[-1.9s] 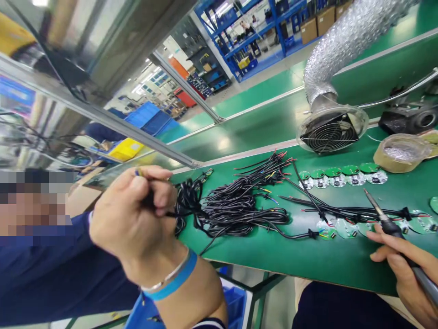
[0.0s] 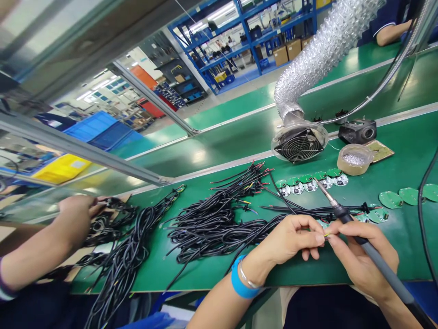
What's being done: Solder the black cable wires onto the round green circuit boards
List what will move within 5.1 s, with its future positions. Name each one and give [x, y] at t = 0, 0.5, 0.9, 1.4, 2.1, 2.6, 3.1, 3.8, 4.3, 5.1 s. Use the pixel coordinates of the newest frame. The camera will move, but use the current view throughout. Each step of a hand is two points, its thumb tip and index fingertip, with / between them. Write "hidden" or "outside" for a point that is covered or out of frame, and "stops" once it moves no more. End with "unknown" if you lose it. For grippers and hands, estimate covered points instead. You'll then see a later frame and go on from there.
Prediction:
soldering iron: [361, 240] [361, 242] [364, 241] [377, 241] [372, 248] [368, 249] [373, 256] [376, 261] [370, 261] [377, 265]
coiled black cable: [250, 236] [247, 234] [252, 235] [270, 226] [250, 224] stops
left hand: [332, 240]/[321, 239] [328, 236]/[325, 246] [329, 231]/[322, 235] [290, 240]/[277, 254] [313, 230]/[317, 235] [313, 227]/[316, 233] [314, 227]/[316, 234] [319, 235]/[317, 239] [319, 231]/[318, 235] [319, 230]/[319, 234]
right hand: [331, 240]/[338, 234] [332, 240]/[337, 234] [334, 237]/[340, 226] [345, 232]/[348, 224] [362, 244]/[352, 238] [358, 244]/[348, 239] [362, 256]/[351, 247] [365, 256]/[353, 247] [352, 251]/[344, 244] [365, 258]/[354, 249]

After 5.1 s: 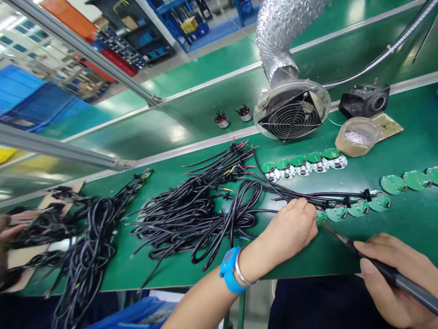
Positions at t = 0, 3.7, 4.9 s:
soldering iron: [383, 270] [404, 233] [403, 233]
coiled black cable: hidden [188, 218] [253, 213]
left hand: [312, 220]/[312, 225] [280, 205]/[280, 202] [355, 227]/[345, 229]
right hand: [367, 259]/[356, 250] [375, 233]/[370, 220] [358, 226]/[375, 207]

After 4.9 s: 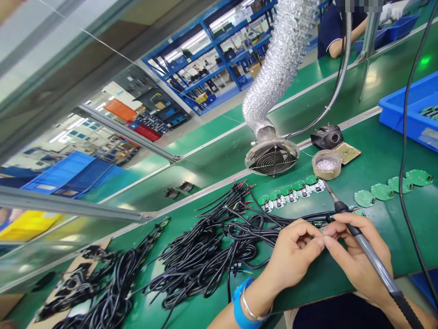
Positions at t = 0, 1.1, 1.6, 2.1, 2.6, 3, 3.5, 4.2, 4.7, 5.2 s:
soldering iron: [357, 238] [372, 239] [362, 243] [363, 245] [370, 250] [368, 250] [366, 251] [365, 260] [357, 266] [386, 268]
coiled black cable: [245, 239] [245, 237] [242, 245] [241, 246] [242, 245] [242, 247] [239, 247] [239, 246] stops
left hand: [326, 240]/[321, 244] [313, 234]/[317, 240] [313, 230]/[318, 237] [313, 230]/[317, 236] [317, 230]/[320, 232] [318, 232]/[318, 237] [317, 232]/[319, 237] [316, 230]/[316, 236] stops
right hand: [328, 239]/[334, 219] [356, 234]/[347, 212] [352, 239]/[338, 234] [355, 242]/[341, 234] [366, 251]/[350, 237] [361, 250]/[345, 238] [359, 249]/[344, 240] [353, 252]/[339, 243] [349, 257]/[339, 249] [381, 271]/[366, 258]

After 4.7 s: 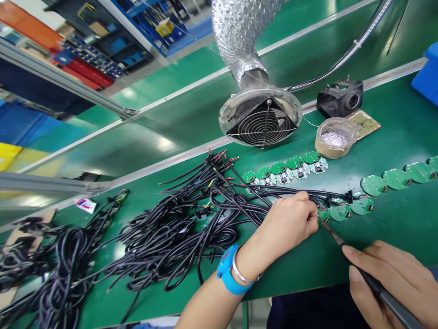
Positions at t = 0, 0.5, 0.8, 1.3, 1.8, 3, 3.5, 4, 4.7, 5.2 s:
soldering iron: [370, 281] [402, 279] [419, 288] [403, 276] [399, 276] hidden hidden [389, 234] [408, 241] [406, 240]
coiled black cable: hidden hidden hidden hidden hidden hidden [172, 234] [228, 212] [261, 206] [256, 211]
left hand: [309, 218]/[310, 225] [311, 217]/[311, 224] [312, 227]/[312, 226] [315, 225]/[312, 226] [313, 224]/[312, 226] [301, 236]/[301, 221] [173, 213]/[179, 214] [356, 227]/[352, 230] [364, 210]/[345, 215] [344, 248]/[336, 265]
right hand: [357, 263]/[346, 255] [392, 280]/[376, 264] [402, 274]/[387, 264] [377, 256]/[367, 251] [377, 257]/[364, 251] unknown

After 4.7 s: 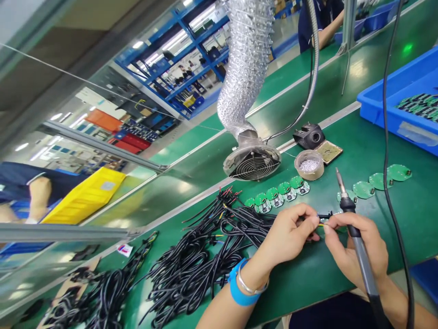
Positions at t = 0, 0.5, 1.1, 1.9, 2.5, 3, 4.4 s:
soldering iron: [356, 238] [365, 239] [377, 242] [370, 242] [381, 254] [369, 254] [392, 248]
coiled black cable: [250, 225] [245, 228] [261, 229] [260, 228] [261, 228] [259, 229] [263, 231]
left hand: [324, 218]/[317, 225] [307, 248]/[305, 264] [318, 229]/[320, 233] [315, 225]/[316, 231] [318, 231]/[319, 235] [319, 228]/[319, 231] [320, 235]/[320, 238]
right hand: [328, 226]/[332, 219] [348, 224]/[339, 211] [369, 237]/[354, 227] [361, 237]/[352, 234] [377, 248]/[363, 241] [357, 245]/[346, 239] [377, 248]/[367, 241]

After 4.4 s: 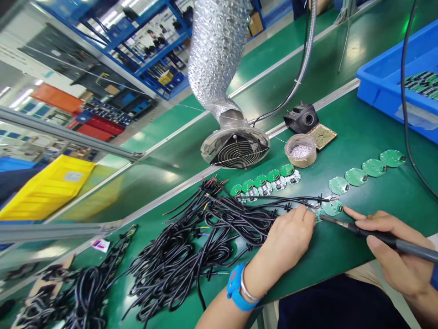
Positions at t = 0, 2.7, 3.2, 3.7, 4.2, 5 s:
soldering iron: [383, 238] [361, 223] [378, 215] [367, 229] [399, 212] [398, 230]
coiled black cable: hidden [124, 327] [206, 268] [276, 254] [247, 234] [246, 235]
left hand: [310, 224]/[310, 227] [316, 211]/[324, 220] [334, 205]/[336, 214] [315, 197]/[306, 210] [324, 213]/[327, 218] [323, 212]/[324, 218]
right hand: [367, 238]/[359, 230] [340, 217]/[337, 198] [343, 207]/[351, 191] [334, 214]/[342, 205] [380, 212]/[376, 191] [389, 225]/[378, 222]

